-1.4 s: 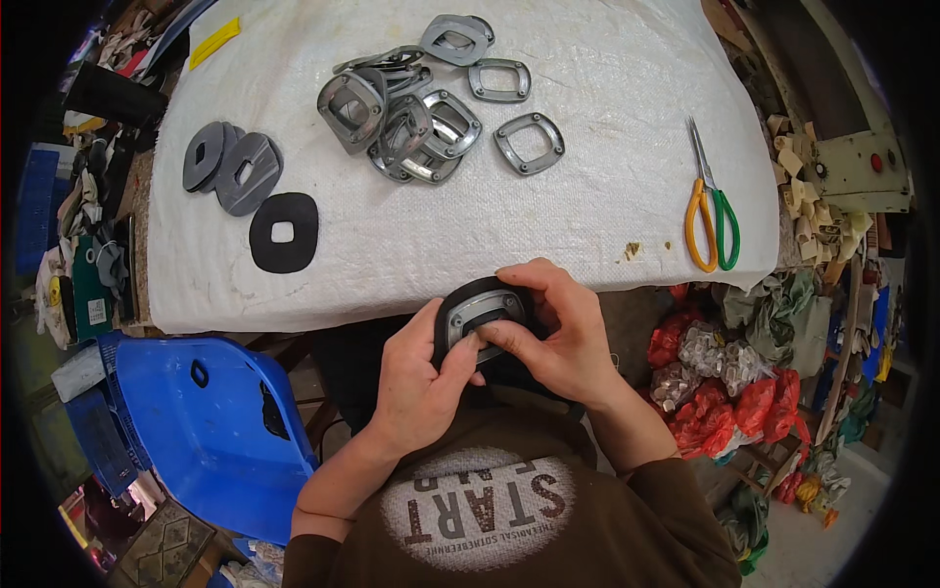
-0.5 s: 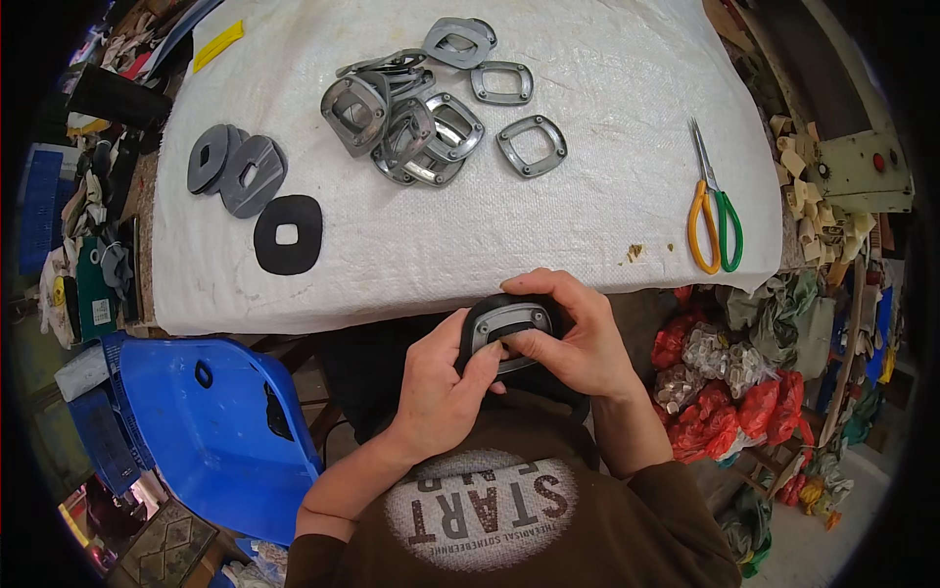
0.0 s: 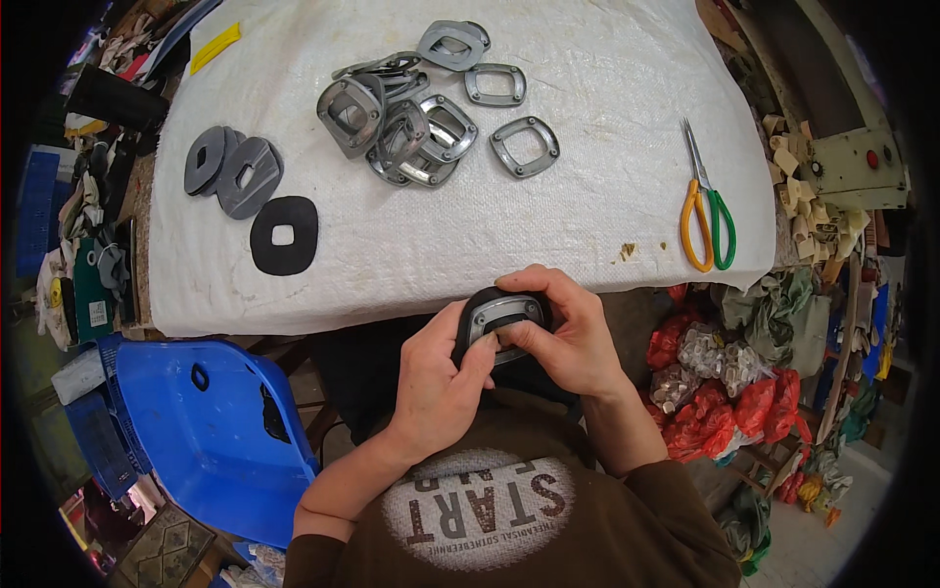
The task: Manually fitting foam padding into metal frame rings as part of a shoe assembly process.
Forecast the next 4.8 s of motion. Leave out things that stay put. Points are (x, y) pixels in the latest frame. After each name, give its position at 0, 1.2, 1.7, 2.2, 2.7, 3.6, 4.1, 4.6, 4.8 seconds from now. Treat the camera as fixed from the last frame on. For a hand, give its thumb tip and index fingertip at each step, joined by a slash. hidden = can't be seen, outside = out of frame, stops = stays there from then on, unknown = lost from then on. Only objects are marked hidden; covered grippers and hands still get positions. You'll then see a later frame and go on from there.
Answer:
left hand: (491, 336)/(495, 313) (491, 327)/(490, 312) (488, 328)/(487, 304) (477, 326)/(479, 299) (483, 330)/(479, 304) (476, 320)/(502, 337) (439, 311)/(487, 335) (464, 340)/(500, 325) (469, 336)/(495, 326)
right hand: (504, 326)/(505, 283) (504, 316)/(519, 286) (508, 301)/(517, 281) (510, 321)/(520, 272) (524, 304)/(528, 272) (527, 319)/(533, 289) (524, 318)/(549, 269) stops

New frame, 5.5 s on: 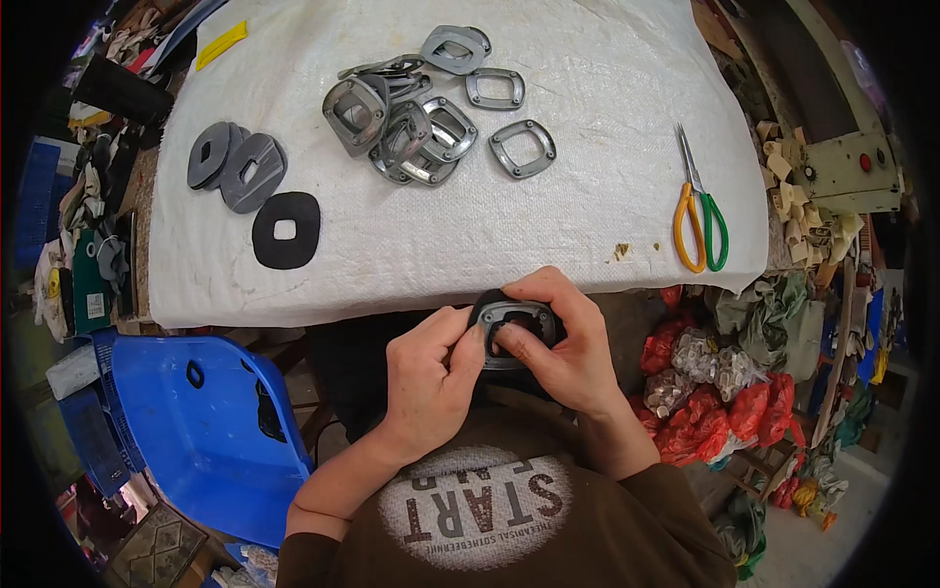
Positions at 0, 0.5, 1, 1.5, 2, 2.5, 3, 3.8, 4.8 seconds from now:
metal frame ring with black padding: (513, 332) (515, 336) (510, 337) (507, 343) (507, 345) (505, 338) (505, 339) (507, 336) (504, 310)
left hand: (476, 329)/(486, 324) (479, 332)/(486, 329) (478, 332)/(473, 350) (471, 335)/(476, 344) (468, 335)/(480, 338) (469, 328)/(485, 326) (469, 328)/(487, 325) (454, 304)/(477, 339) (471, 321)/(494, 319)
right hand: (506, 328)/(511, 291) (504, 330)/(507, 299) (500, 332)/(501, 304) (495, 333)/(495, 308) (490, 339)/(500, 314) (497, 346)/(499, 305) (494, 340)/(498, 305) (511, 312)/(525, 268) (542, 318)/(540, 260)

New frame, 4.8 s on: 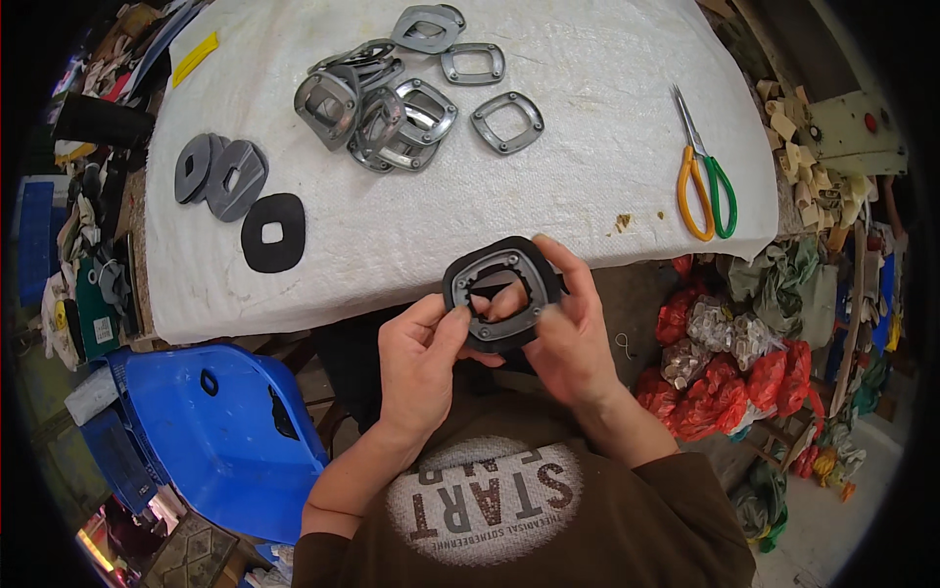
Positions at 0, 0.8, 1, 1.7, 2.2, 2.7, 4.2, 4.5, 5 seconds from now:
metal frame ring with black padding: (499, 294) (508, 293) (505, 290) (496, 284) (498, 290) (499, 287) (481, 276) (482, 280) (479, 285)
left hand: (466, 308)/(490, 305) (474, 307)/(496, 305) (473, 301)/(493, 299) (461, 296)/(480, 293) (466, 298)/(486, 294) (459, 295)/(477, 290) (476, 302)/(474, 292) stops
right hand: (538, 300)/(535, 238) (559, 299)/(551, 225) (565, 301)/(560, 222) (579, 319)/(598, 235) (521, 363)/(495, 333) (532, 362)/(518, 328) (515, 302)/(524, 221) (512, 300)/(522, 230) (511, 301)/(514, 237)

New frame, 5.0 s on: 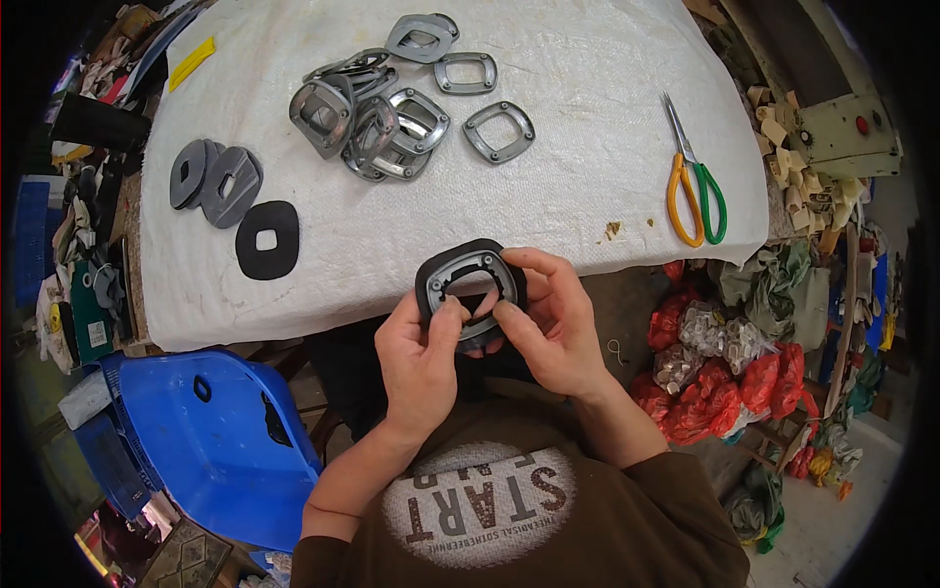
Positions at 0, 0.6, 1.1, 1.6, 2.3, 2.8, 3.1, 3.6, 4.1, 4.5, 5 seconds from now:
metal frame ring with black padding: (470, 293) (477, 304) (472, 306) (478, 309) (473, 307) (475, 303) (472, 300) (481, 298) (494, 310) (500, 309) (502, 311)
left hand: (454, 304)/(466, 306) (448, 298)/(465, 311) (445, 299)/(459, 311) (454, 313)/(461, 317) (450, 308)/(452, 319) (448, 304)/(457, 316) (434, 296)/(451, 310) (432, 294)/(451, 295) (470, 312)/(481, 302) (471, 313)/(481, 310) (472, 329)/(488, 305)
right hand: (502, 309)/(504, 246) (539, 303)/(506, 238) (570, 279)/(501, 236) (505, 332)/(508, 242) (500, 318)/(503, 251) (507, 309)/(509, 252) (507, 304)/(510, 249) (509, 296)/(525, 245) (479, 310)/(487, 259) (488, 299)/(503, 263) (489, 305)/(505, 254)

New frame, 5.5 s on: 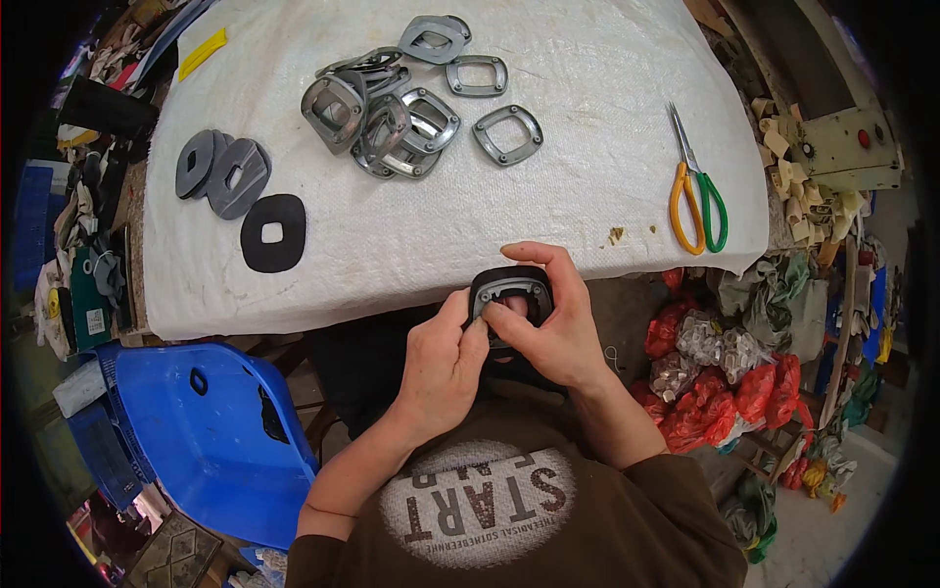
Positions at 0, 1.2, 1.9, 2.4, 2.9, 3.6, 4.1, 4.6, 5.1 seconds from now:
metal frame ring with black padding: (510, 309) (498, 297) (491, 296) (482, 287) (492, 273) (466, 293) (476, 298) (473, 311) (483, 324)
left hand: (479, 316)/(495, 293) (462, 300)/(485, 286) (457, 300)/(481, 287) (442, 293)/(473, 283) (498, 323)/(498, 285) (439, 295)/(452, 287) (457, 298)/(458, 283) (449, 310)/(455, 293) (463, 316)/(478, 300)
right hand: (492, 307)/(507, 253) (492, 317)/(510, 236) (493, 317)/(506, 234) (522, 290)/(535, 224) (521, 284)/(549, 229) (515, 282)/(508, 286) (516, 283)/(516, 291) (522, 296)/(520, 302) (527, 304)/(515, 307)

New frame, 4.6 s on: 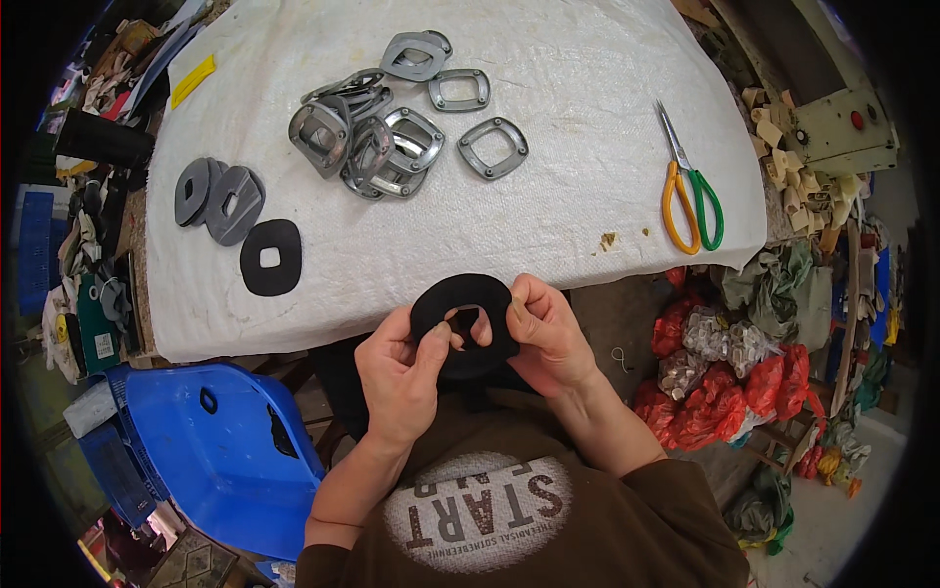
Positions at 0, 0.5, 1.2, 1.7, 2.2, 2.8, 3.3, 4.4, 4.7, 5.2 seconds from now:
metal frame ring with black padding: (467, 326) (475, 340) (484, 347) (463, 336) (470, 342) (465, 332) (459, 330) (452, 363) (443, 369) (442, 355)
left hand: (443, 327)/(449, 310) (456, 333)/(470, 316) (463, 339)/(466, 317) (442, 325)/(447, 310) (456, 330)/(466, 319) (451, 326)/(454, 300) (446, 325)/(450, 301) (441, 350)/(434, 325) (442, 356)/(440, 329) (444, 355)/(440, 331)
right hand: (514, 311)/(513, 315) (517, 319)/(506, 322) (515, 327)/(507, 327) (511, 328)/(506, 319) (531, 332)/(509, 318) (522, 306)/(510, 311) (520, 296)/(505, 301) (508, 334)/(497, 337) (505, 348)/(500, 359) (506, 327)/(485, 334)

